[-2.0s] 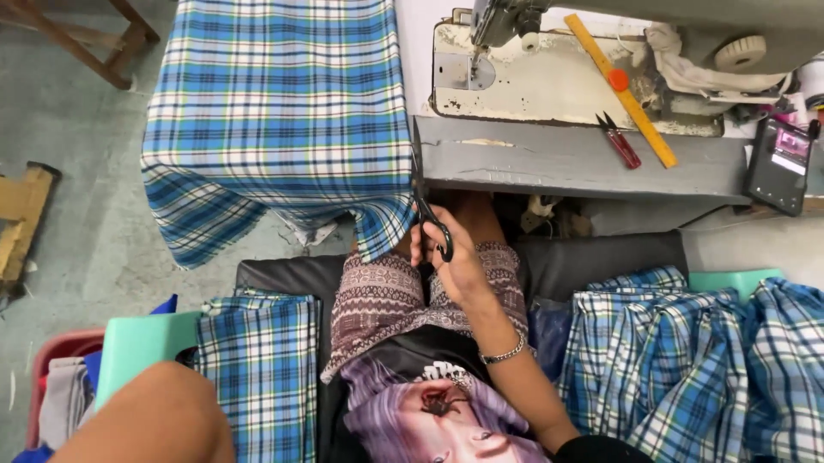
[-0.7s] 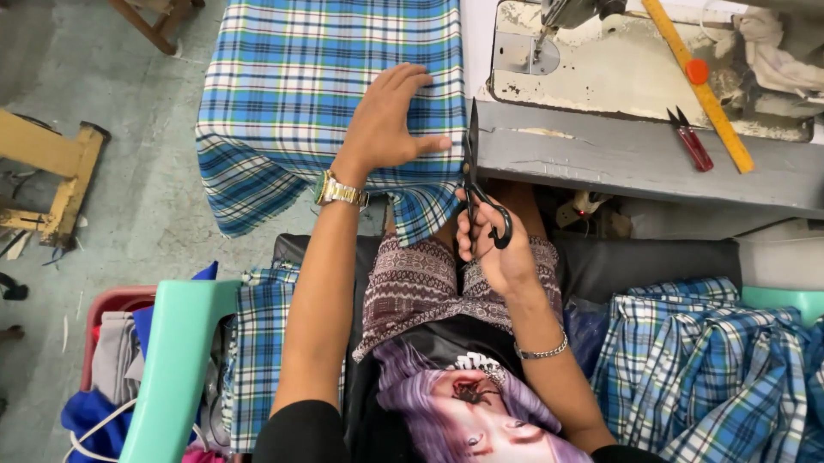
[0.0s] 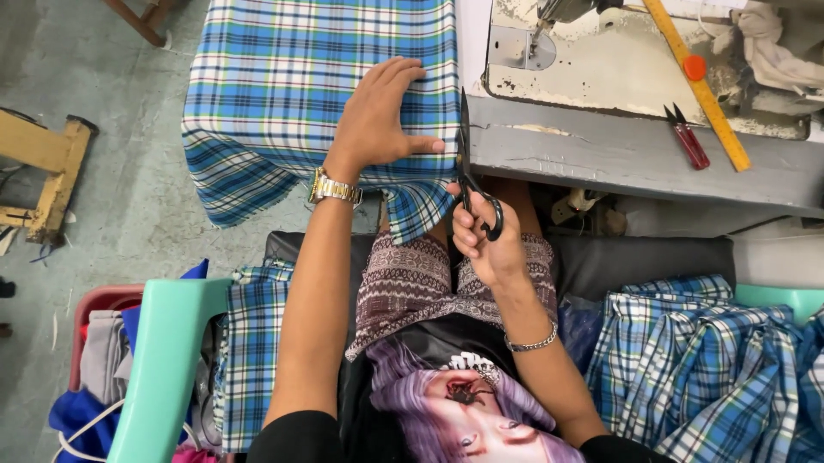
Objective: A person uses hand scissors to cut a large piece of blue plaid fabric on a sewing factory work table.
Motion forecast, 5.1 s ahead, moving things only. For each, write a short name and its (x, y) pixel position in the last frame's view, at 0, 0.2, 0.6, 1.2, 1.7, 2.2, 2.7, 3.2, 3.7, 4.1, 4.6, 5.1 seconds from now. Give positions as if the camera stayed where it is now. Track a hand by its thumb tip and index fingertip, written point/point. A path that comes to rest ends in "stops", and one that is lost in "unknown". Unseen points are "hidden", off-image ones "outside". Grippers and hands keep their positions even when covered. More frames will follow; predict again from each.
black tailor scissors: (465, 171) (466, 172) (464, 160) (464, 160) (465, 148) (465, 143) (462, 140) (464, 130) (460, 108) (459, 104) (459, 85) (456, 76)
right hand: (475, 195)/(448, 190) (469, 199)/(448, 189) (473, 184)/(447, 175) (466, 185)/(447, 174) (470, 170)/(446, 166) (474, 164)/(447, 163) (468, 162)/(446, 159) (466, 152)/(447, 152) (470, 124)/(443, 133) (468, 119)/(444, 125) (468, 98)/(445, 110) (462, 85)/(442, 96)

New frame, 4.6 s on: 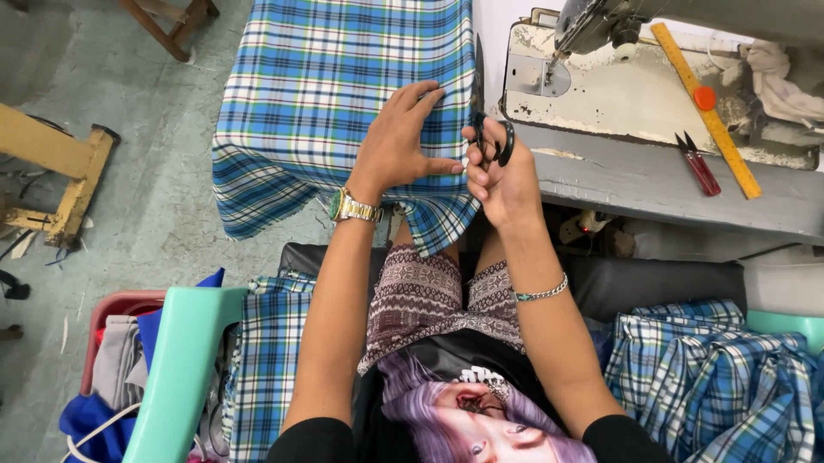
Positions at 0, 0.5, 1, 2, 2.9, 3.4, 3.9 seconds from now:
black tailor scissors: (479, 109) (476, 100) (482, 93) (480, 76) (675, 200) (591, 235) (508, 262)
large blue plaid fabric: (345, 103) (345, 98) (345, 100) (353, 80) (351, 110) (359, 155) (356, 154)
left hand: (466, 168)/(441, 90) (463, 171)/(451, 101) (464, 173)/(453, 105) (463, 172)/(451, 110) (442, 166)/(452, 157) (431, 283)/(441, 275) (454, 260)/(450, 249)
right hand: (487, 121)/(464, 132) (481, 110)/(461, 119) (487, 99)/(465, 116) (482, 80)/(465, 96) (648, 223)/(652, 211) (593, 261)/(574, 242) (526, 298)/(496, 276)

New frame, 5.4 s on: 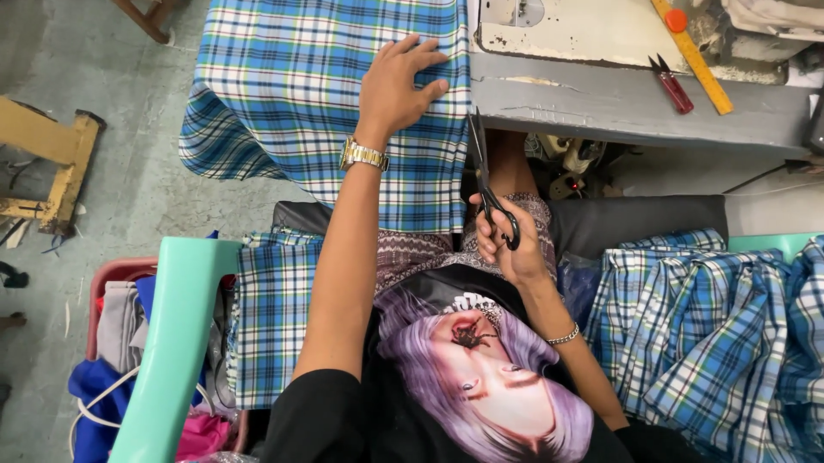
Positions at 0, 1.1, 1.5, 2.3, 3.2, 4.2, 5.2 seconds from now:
black tailor scissors: (484, 184) (484, 180) (483, 177) (479, 166) (465, 136) (467, 121) (470, 105)
large blue plaid fabric: (335, 93) (335, 98) (333, 99) (333, 100) (331, 99) (336, 109) (336, 105)
left hand: (448, 82)/(443, 57) (437, 75)/(441, 58) (438, 75)/(441, 58) (464, 112)/(444, 55) stops
right hand: (491, 212)/(470, 199) (506, 204)/(473, 201) (504, 201)/(470, 196) (498, 189)/(466, 185) (469, 156)/(447, 161) (477, 137)/(450, 147) (479, 123)/(453, 135)

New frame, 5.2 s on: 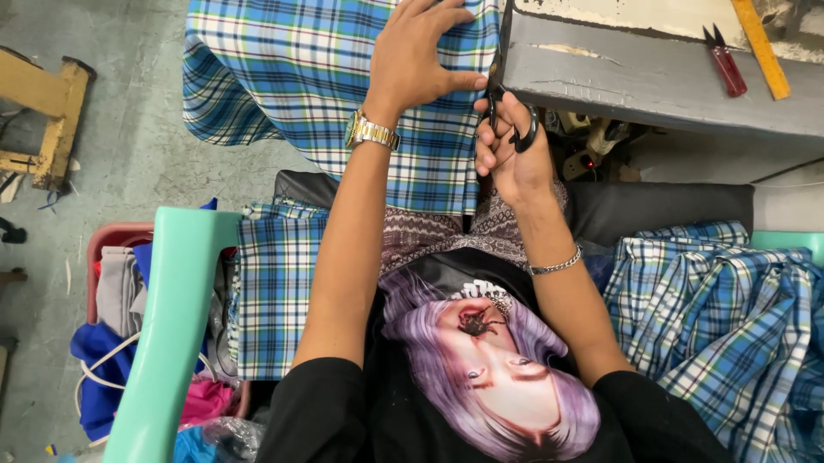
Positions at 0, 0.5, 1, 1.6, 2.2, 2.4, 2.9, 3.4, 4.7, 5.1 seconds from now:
black tailor scissors: (497, 75) (495, 88) (511, 81) (509, 111) (505, 128) (503, 141) (505, 146) (498, 123) (490, 117) (488, 116)
large blue plaid fabric: (345, 67) (346, 73) (347, 79) (350, 58) (349, 47) (353, 47) (353, 49) (348, 56) stops
right hand: (506, 97)/(474, 108) (499, 103)/(475, 109) (547, 96)/(493, 114) (540, 133)/(490, 140) (523, 155)/(484, 152) (528, 169)/(484, 166) (522, 183)/(482, 173) (508, 158)/(475, 149) (477, 148)/(470, 146) (469, 150)/(467, 147)

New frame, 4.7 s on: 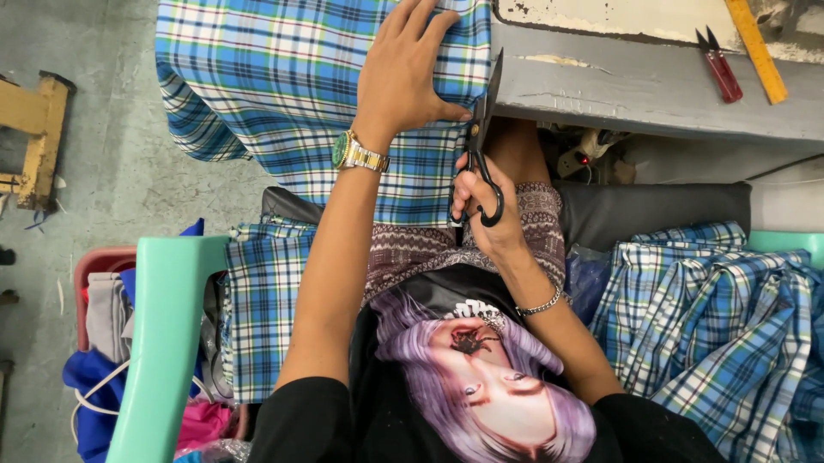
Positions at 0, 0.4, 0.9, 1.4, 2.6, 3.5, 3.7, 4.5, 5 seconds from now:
black tailor scissors: (476, 138) (474, 137) (480, 118) (484, 109) (486, 101) (496, 128) (489, 170) (489, 174) (485, 168)
left hand: (472, 112)/(455, 17) (471, 112)/(455, 15) (463, 111)/(453, 15) (464, 110)/(452, 16) (465, 104)/(454, 9) (446, 102)/(471, 90) (449, 139)/(471, 130) (475, 108)/(460, 24) (474, 105)/(459, 23)
right hand: (464, 171)/(457, 167) (457, 173)/(454, 169) (470, 144)/(459, 148) (469, 134)/(461, 141) (462, 117)/(465, 134) (482, 146)/(479, 160) (479, 185)/(476, 191) (474, 201)/(471, 192) (475, 195)/(465, 192)

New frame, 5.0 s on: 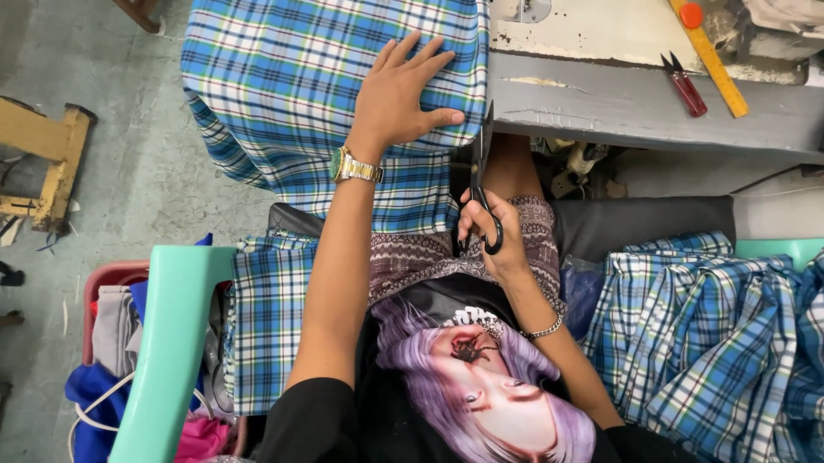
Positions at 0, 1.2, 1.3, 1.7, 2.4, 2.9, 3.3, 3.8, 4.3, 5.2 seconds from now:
black tailor scissors: (476, 177) (474, 173) (473, 167) (475, 162) (477, 156) (478, 150) (479, 146) (485, 133) (485, 138) (487, 141)
large blue plaid fabric: (335, 93) (336, 95) (336, 93) (337, 96) (334, 100) (335, 99) (336, 97) (338, 66) (348, 58) (338, 83)
left hand: (465, 121)/(450, 52) (467, 122)/(453, 54) (468, 121)/(453, 53) (468, 122)/(452, 55) (471, 122)/(451, 54) (470, 124)/(451, 55) (470, 125)/(451, 56) (473, 122)/(455, 55) (475, 111)/(456, 57) (480, 108)/(479, 42)
right hand: (468, 202)/(459, 201) (465, 196)/(455, 197) (467, 191)/(456, 191) (469, 185)/(457, 185) (471, 179)/(458, 177) (474, 174)/(457, 172) (471, 170)/(461, 171) (478, 155)/(462, 153) (482, 166)/(471, 158) (489, 168)/(471, 185)

